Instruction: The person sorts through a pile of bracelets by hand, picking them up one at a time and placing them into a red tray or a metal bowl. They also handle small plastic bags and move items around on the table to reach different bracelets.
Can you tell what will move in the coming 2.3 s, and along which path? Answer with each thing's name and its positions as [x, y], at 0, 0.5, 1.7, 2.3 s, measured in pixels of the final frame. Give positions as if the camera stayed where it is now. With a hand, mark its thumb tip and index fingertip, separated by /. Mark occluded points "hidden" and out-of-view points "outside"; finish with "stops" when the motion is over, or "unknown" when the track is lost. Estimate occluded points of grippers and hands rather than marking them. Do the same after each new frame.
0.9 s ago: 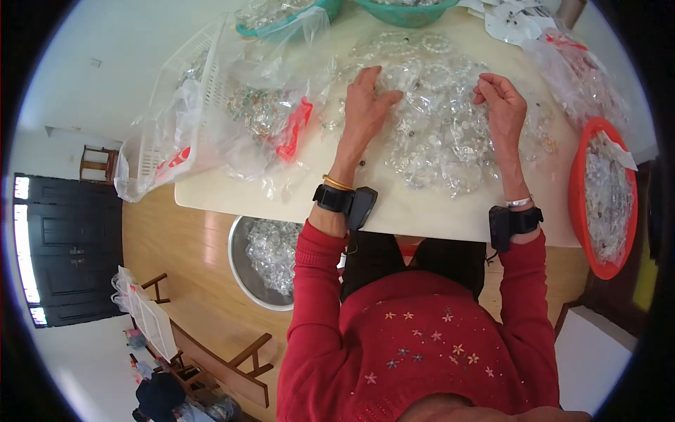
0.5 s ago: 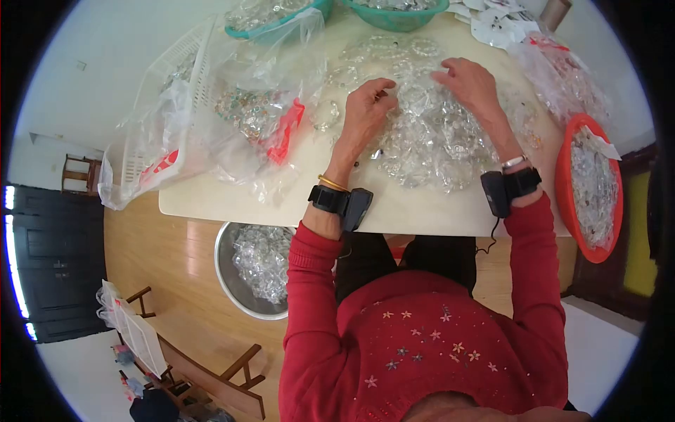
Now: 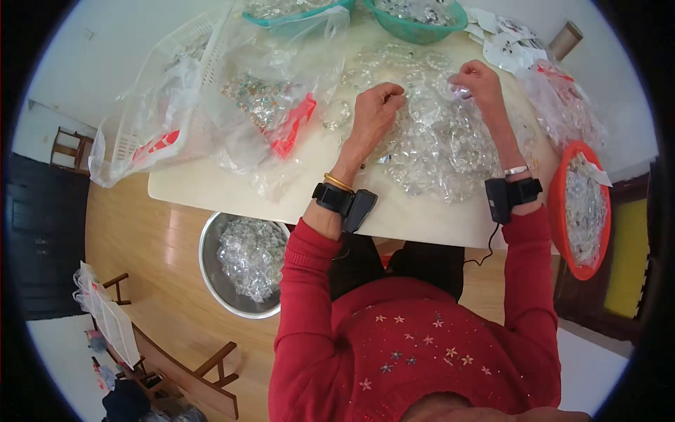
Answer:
clear bead bracelet in small plastic bag: [459, 90] [422, 79] [428, 92] outside
left hand: [402, 99]/[401, 93] [407, 91]/[396, 68] [365, 78]/[369, 84] [386, 91]/[390, 91]
right hand: [454, 79]/[457, 77] [438, 69]/[432, 61] [427, 81]/[421, 76] outside

